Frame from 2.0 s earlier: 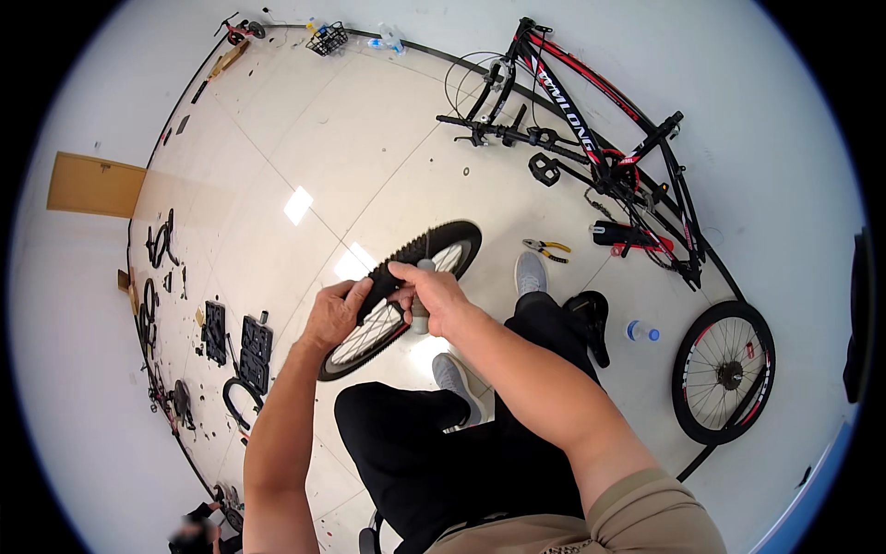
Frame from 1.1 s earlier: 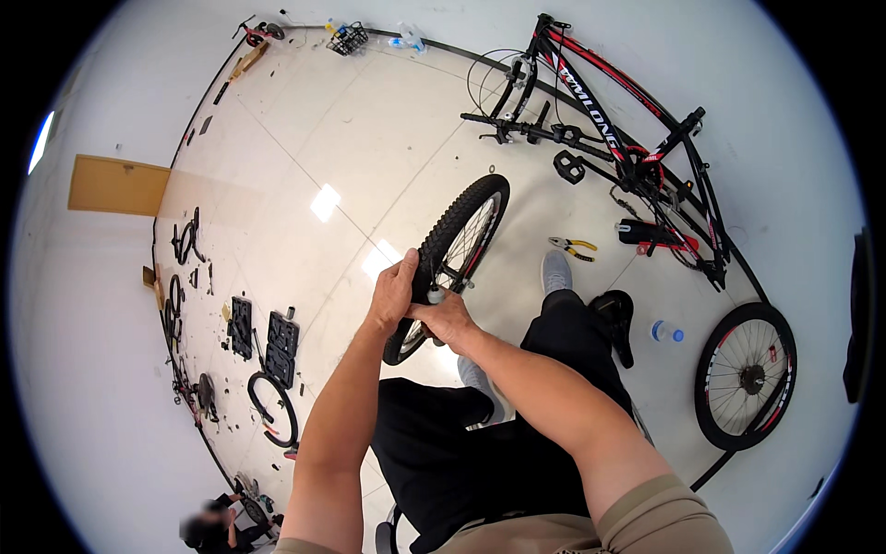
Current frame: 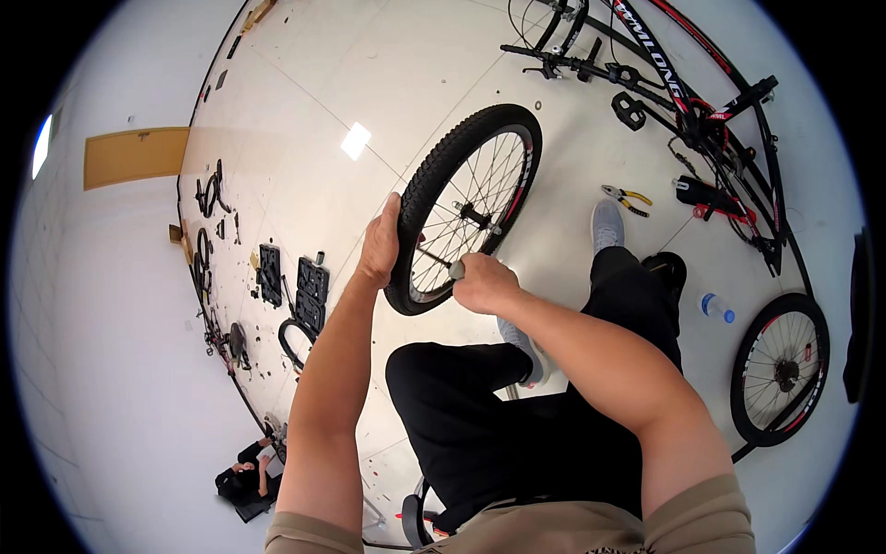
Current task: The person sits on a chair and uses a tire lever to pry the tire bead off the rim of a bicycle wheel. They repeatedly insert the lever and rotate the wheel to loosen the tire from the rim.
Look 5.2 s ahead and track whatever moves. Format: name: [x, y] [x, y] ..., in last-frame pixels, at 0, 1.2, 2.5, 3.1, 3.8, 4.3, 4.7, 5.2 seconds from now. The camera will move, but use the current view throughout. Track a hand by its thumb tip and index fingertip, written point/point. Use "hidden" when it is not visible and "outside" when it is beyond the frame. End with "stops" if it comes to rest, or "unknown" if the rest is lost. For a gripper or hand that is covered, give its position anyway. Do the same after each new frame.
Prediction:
bicycle front wheel with black knobby tire: [465, 209] [474, 200] [434, 212] [454, 203] [448, 204] [448, 198] [440, 205] [439, 211]
gray-handled tire lever tool: [455, 270] [439, 257] [546, 138] [452, 248] [433, 254] [434, 246] [431, 242] [427, 241]
left hand: [390, 192]/[417, 227] [398, 174]/[423, 210] [343, 210]/[383, 228] [380, 181]/[416, 209] [369, 191]/[408, 213] [374, 176]/[411, 202] [365, 188]/[408, 204] [360, 204]/[402, 214]
right hand: [465, 282]/[463, 276] [447, 269]/[442, 259] [535, 143]/[529, 143] [449, 261]/[453, 257] [434, 268]/[432, 269] [432, 256]/[430, 253] [427, 248]/[426, 243] [426, 247]/[430, 241]

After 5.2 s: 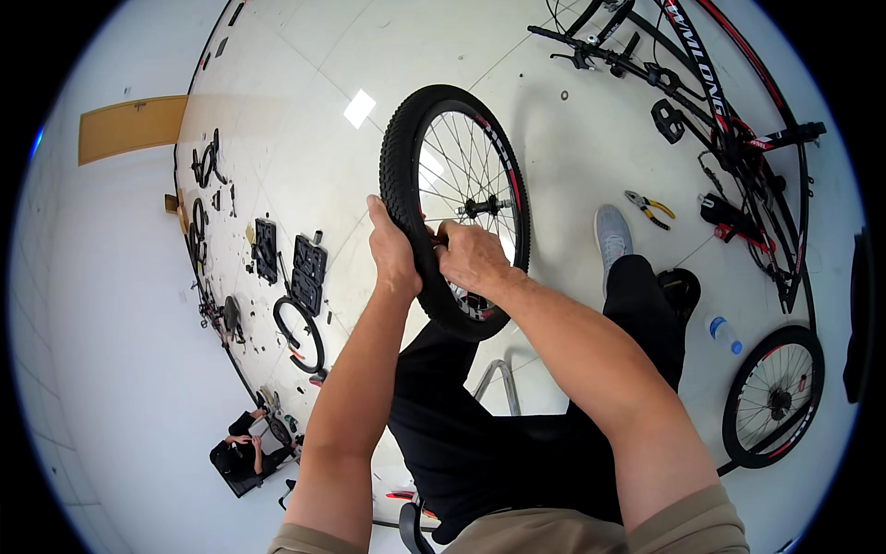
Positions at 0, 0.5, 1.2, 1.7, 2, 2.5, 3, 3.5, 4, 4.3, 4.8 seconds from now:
bicycle front wheel with black knobby tire: [458, 211] [459, 211] [462, 221] [465, 234] [468, 235] [471, 250] [469, 266] [465, 262] [466, 280] [471, 288] [471, 222]
gray-handled tire lever tool: [442, 241] [438, 232] [445, 230] [447, 233] [455, 211] [450, 226] [456, 220] [462, 214] [457, 221] [459, 228] [450, 200]
left hand: [369, 197]/[416, 211] [373, 212]/[415, 221] [379, 236]/[426, 242] [384, 269]/[425, 269] [396, 279]/[434, 277] [404, 321]/[442, 317] [453, 204]/[439, 223] [429, 247]/[424, 251] [437, 300]/[433, 297] [442, 329]/[436, 321] [458, 331]/[443, 315]
right hand: [441, 248]/[445, 240] [438, 242]/[446, 233] [443, 237]/[448, 229] [443, 238]/[451, 226] [449, 217]/[458, 205] [448, 234]/[461, 217] [474, 208]/[478, 201] [453, 226]/[460, 210] [453, 230]/[461, 215] [457, 233]/[461, 216] [442, 207]/[452, 194]

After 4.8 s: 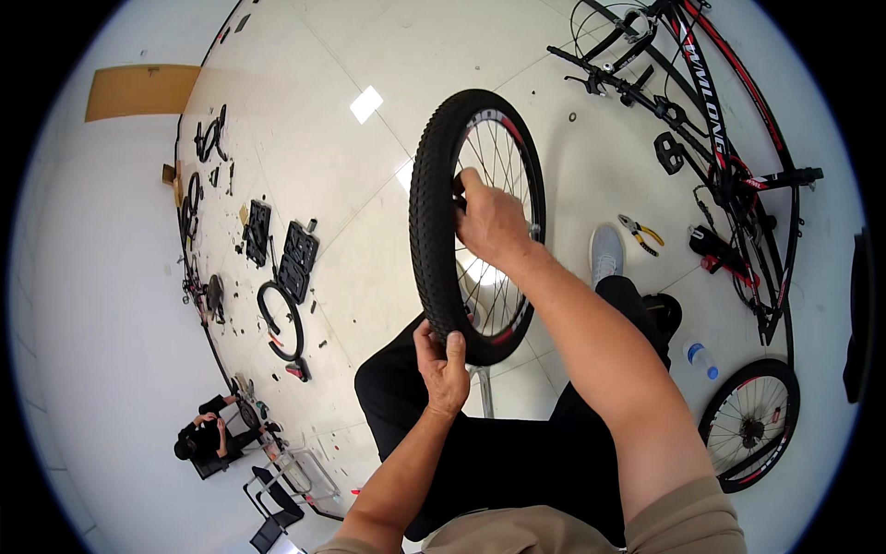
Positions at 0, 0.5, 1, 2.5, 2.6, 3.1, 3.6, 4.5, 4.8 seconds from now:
bicycle front wheel with black knobby tire: [479, 226] [482, 188] [483, 198] [476, 269] [476, 276] [478, 292] [483, 284] [483, 235] [481, 234]
gray-handled tire lever tool: [461, 202] [455, 214] [467, 196] [454, 232] [453, 240] [452, 260] [437, 245] [447, 260] [452, 251]
left hand: [455, 331]/[440, 314] [423, 158]/[429, 178] [418, 205]/[436, 228] [428, 288]/[429, 292] [427, 300]/[426, 303] [444, 349]/[444, 344] [427, 196]/[440, 220] [400, 222]/[425, 234] [403, 232]/[425, 249]
right hand: [453, 208]/[464, 196] [456, 220]/[460, 205] [461, 199]/[473, 184] [452, 239]/[458, 223] [452, 247]/[456, 229] [451, 267]/[455, 250] [440, 256]/[450, 240] [451, 268]/[451, 237] [457, 254]/[462, 234]

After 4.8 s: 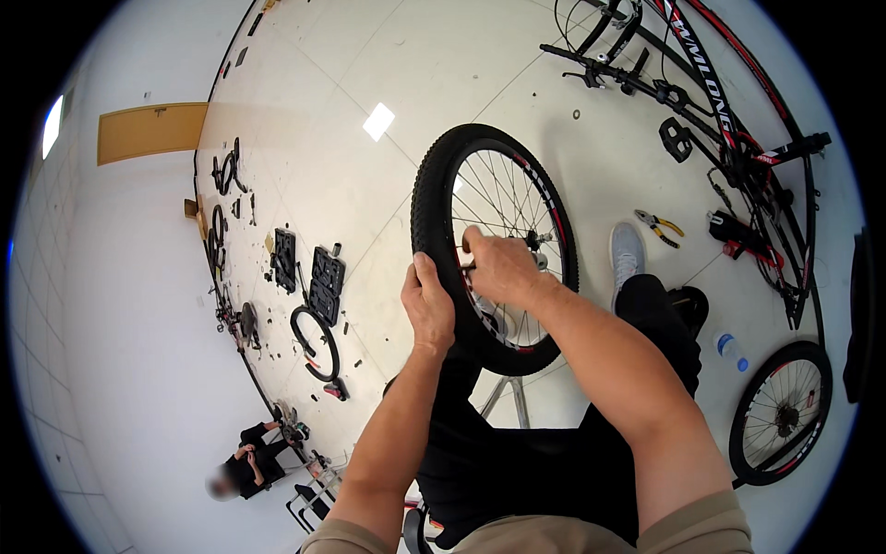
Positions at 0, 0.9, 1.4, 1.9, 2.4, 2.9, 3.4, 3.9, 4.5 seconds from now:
bicycle front wheel with black knobby tire: [496, 249] [509, 256] [512, 267] [514, 278] [511, 269] [516, 231] [509, 266] [505, 266] [512, 274]
gray-handled tire lever tool: [469, 269] [477, 242] [485, 230] [485, 236] [473, 248] [486, 217] [470, 261] [469, 264] [484, 228]
left hand: [419, 256]/[443, 270] [442, 295]/[457, 316] [457, 330]/[470, 330] [464, 364]/[465, 353] [463, 235]/[444, 233] [469, 270]/[445, 264] [464, 320]/[435, 309] [434, 226]/[425, 235] [442, 261]/[451, 272]
right hand: [475, 271]/[478, 251] [485, 247]/[485, 232] [492, 234]/[492, 221] [488, 244]/[495, 225] [479, 257]/[485, 240] [490, 225]/[492, 211] [490, 270]/[476, 253] [475, 276]/[473, 259] [477, 237]/[477, 220]

